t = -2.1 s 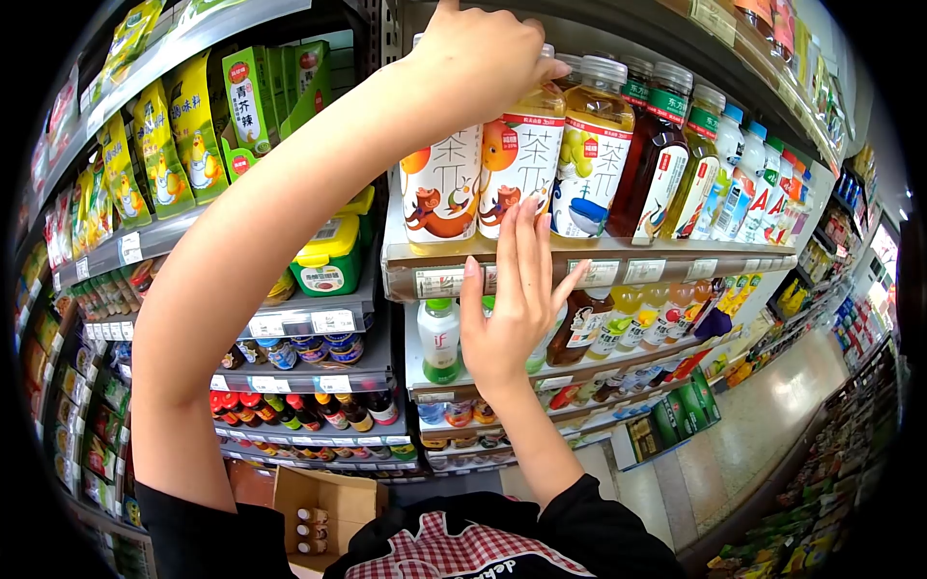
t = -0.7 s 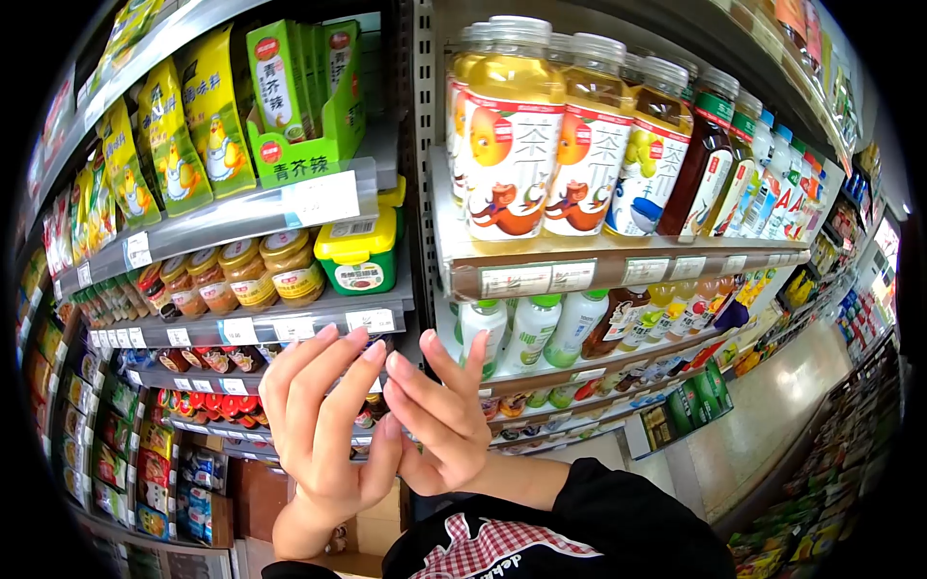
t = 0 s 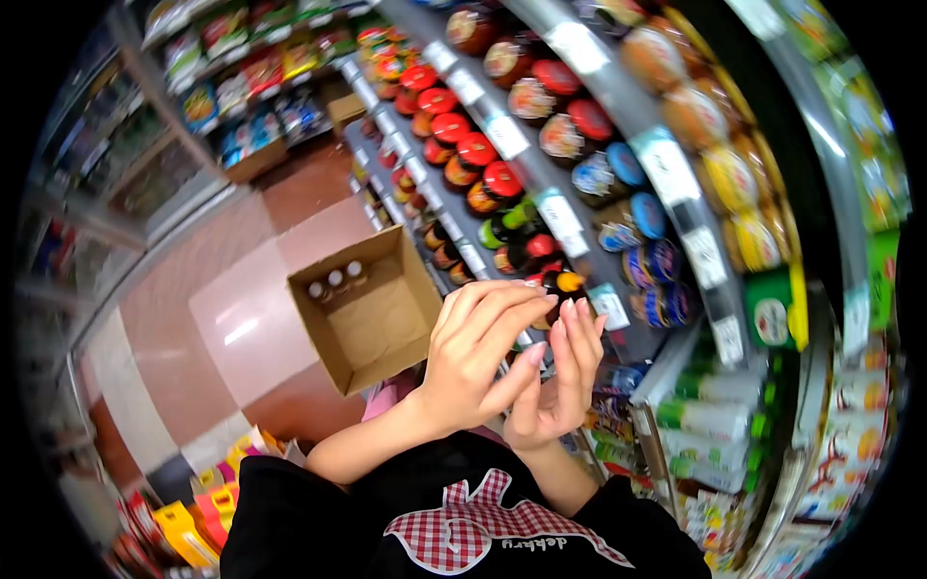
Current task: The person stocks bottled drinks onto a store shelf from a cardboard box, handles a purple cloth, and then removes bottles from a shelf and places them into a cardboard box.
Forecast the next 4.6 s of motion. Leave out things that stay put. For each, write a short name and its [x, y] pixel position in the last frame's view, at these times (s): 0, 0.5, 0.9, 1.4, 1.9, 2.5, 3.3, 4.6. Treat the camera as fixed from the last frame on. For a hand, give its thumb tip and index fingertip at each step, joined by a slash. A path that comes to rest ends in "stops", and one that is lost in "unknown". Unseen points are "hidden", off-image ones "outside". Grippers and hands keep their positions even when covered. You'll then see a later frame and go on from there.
tea bottle with orange fruit label: [356, 274] [356, 274] [351, 268] [360, 277] [375, 319] [445, 364] [735, 565] hidden
left hand: [534, 346]/[540, 302] [370, 309]/[363, 295] [357, 282]/[353, 265] [362, 289]/[364, 275] [374, 328]/[362, 317] [420, 372]/[397, 348] outside/[772, 565] unknown
right hand: [529, 364]/[546, 320] [409, 354]/[399, 335] [430, 356]/[424, 339] [427, 365]/[423, 346] [431, 365]/[430, 342] [450, 399]/[483, 343] [658, 541]/[734, 518] unknown

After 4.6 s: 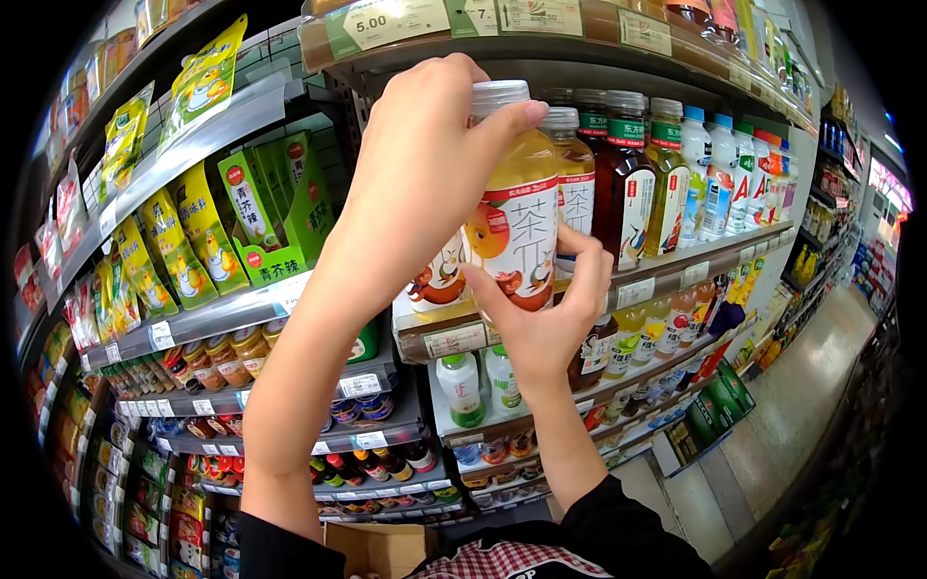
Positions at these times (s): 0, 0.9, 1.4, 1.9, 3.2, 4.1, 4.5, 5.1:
tea bottle with orange fruit label: [510, 207] [497, 198] [492, 193] [496, 205] [498, 215] stops
left hand: [528, 111]/[475, 102] [509, 106]/[470, 96] [504, 115]/[465, 103] [513, 126]/[470, 116] [401, 249]/[394, 185] [292, 527]/[275, 517] [362, 578]/[351, 577] outside/[355, 578]
right hand: [471, 268]/[545, 228] [485, 293]/[520, 253] [488, 277]/[514, 251] [506, 314]/[507, 283] [443, 374]/[442, 328] [292, 535]/[279, 524] [334, 570]/[319, 562] [384, 568]/[371, 558]

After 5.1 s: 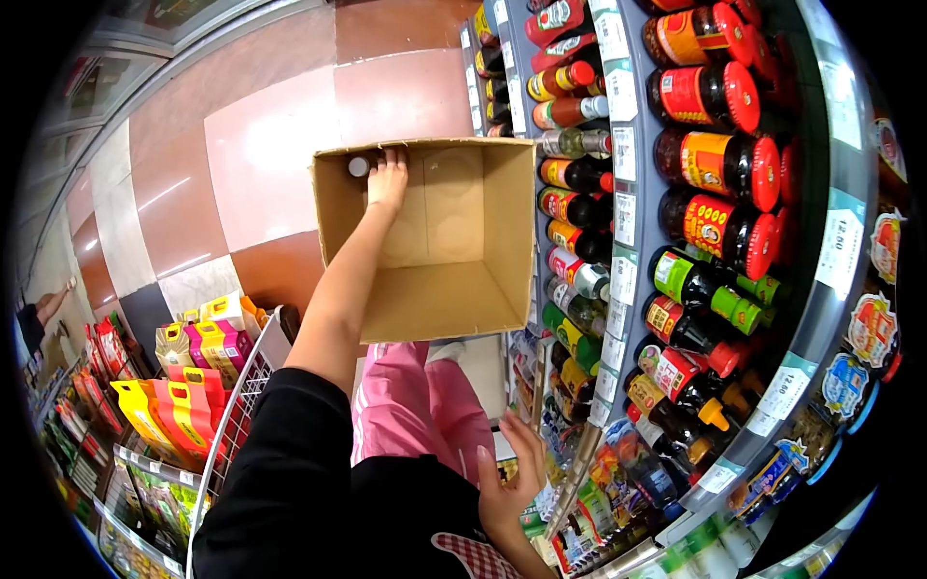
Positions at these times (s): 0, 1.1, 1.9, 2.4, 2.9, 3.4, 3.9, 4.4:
tea bottle with green grape and blue whale label: [387, 162] [457, 334] hidden hidden hidden hidden hidden hidden
left hand: [395, 174]/[396, 154] [434, 331]/[426, 303] unknown
right hand: [478, 447]/[499, 422] [517, 488]/[552, 464] unknown

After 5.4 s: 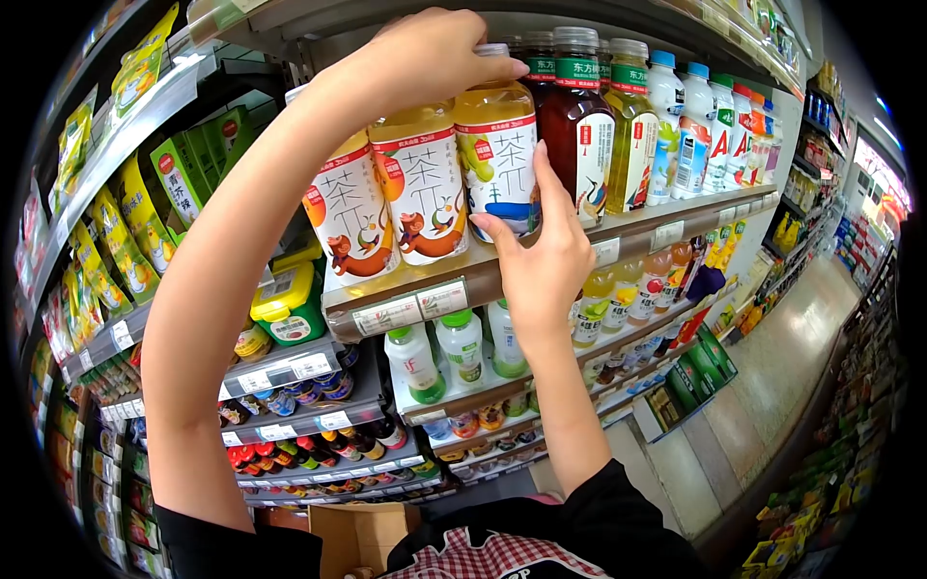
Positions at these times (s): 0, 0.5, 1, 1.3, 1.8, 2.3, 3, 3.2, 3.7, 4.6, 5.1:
tea bottle with orange fruit label: [356, 576] [356, 576] [356, 576] [356, 576] [356, 576] [356, 576] [353, 576] [354, 576] [369, 572] [320, 549] [396, 502]
left hand: [522, 74]/[461, 59] [507, 76]/[475, 45] [506, 84]/[488, 32] [439, 307]/[458, 230] [302, 469]/[265, 428] [349, 543]/[341, 542] [363, 575]/outside [353, 577]/[347, 578] [370, 568]/[359, 569] [296, 557]/[277, 539] [365, 462]/[336, 470]
right hand: [480, 217]/[542, 148] [487, 221]/[543, 167] [491, 221]/[547, 169] [432, 296]/[506, 233] [278, 448]/[269, 416] [293, 539]/[278, 530] [361, 559]/[350, 553] [368, 558]/[358, 551] [373, 566]/[364, 557] [361, 572]/[339, 523] [451, 560]/[440, 488]

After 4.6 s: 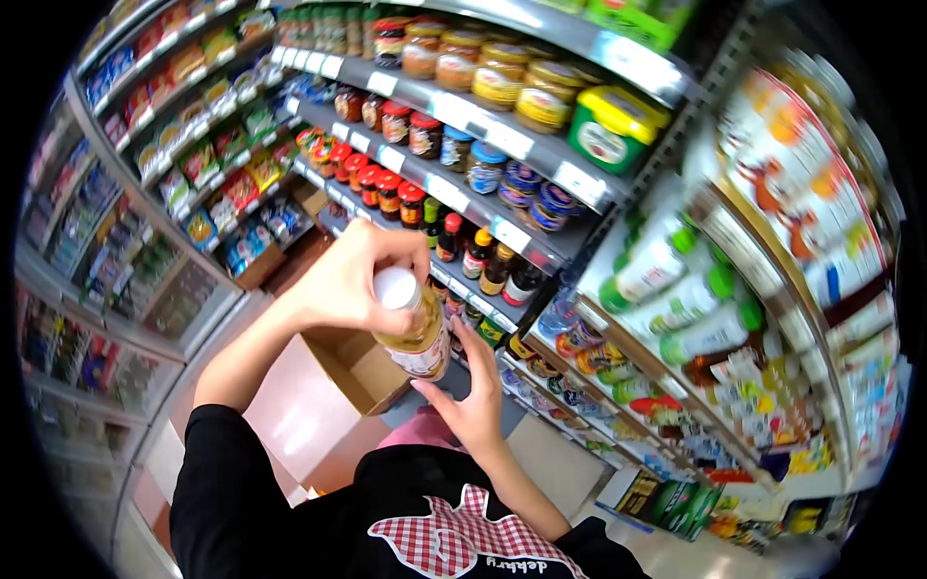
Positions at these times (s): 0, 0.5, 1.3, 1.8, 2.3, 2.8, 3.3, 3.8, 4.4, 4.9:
tea bottle with orange fruit label: [411, 327] [635, 389] [729, 258] [840, 268] [835, 190] [830, 181] [821, 153] [808, 137] [803, 127] [793, 123]
tea bottle with orange fruit label: [786, 166] [786, 166] [786, 166] [786, 166] [789, 143] [791, 135] [784, 123] [772, 116] hidden hidden
left hand: [407, 321]/[402, 285] [760, 346]/[713, 321] [884, 298]/[889, 259] [732, 236]/[744, 154] [753, 252]/[758, 147] [748, 243]/[760, 139] [744, 223]/[756, 127] [735, 201]/[750, 118] unknown
right hand: [416, 381]/[459, 323] [579, 468]/[629, 397] [683, 299]/[776, 314] [790, 249]/[846, 269] [788, 175]/[854, 208] [783, 173]/[843, 198] [779, 147]/[841, 172] [766, 129]/[833, 146] [762, 129]/[838, 142] [779, 69]/[842, 85]

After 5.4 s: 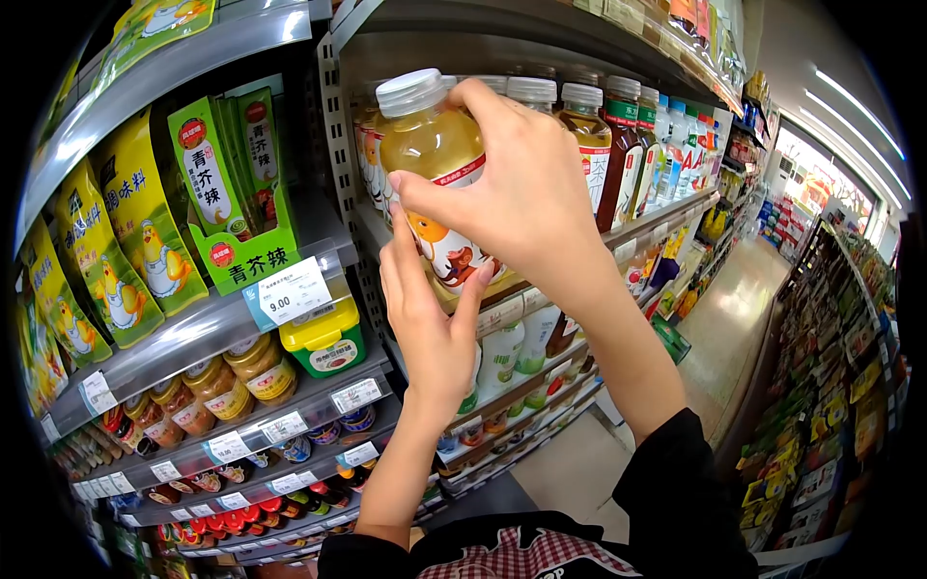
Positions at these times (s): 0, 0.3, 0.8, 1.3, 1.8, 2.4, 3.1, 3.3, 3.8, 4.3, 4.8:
tea bottle with orange fruit label: [439, 188] [469, 185] stops
left hand: [486, 268]/[400, 207] [497, 265]/[416, 193] [492, 270]/[416, 196] [491, 262]/[410, 200] [487, 260]/[408, 199] [440, 212]/[400, 178] [360, 102]/[362, 115] [370, 97]/[374, 107] [364, 102]/[374, 112] stops
right hand: [410, 180]/[457, 116] [464, 179]/[513, 117] [511, 274]/[539, 209] [484, 281]/[507, 204] [486, 279]/[506, 203] [492, 309]/[514, 231] [472, 305]/[497, 231] [473, 307]/[494, 235] unknown

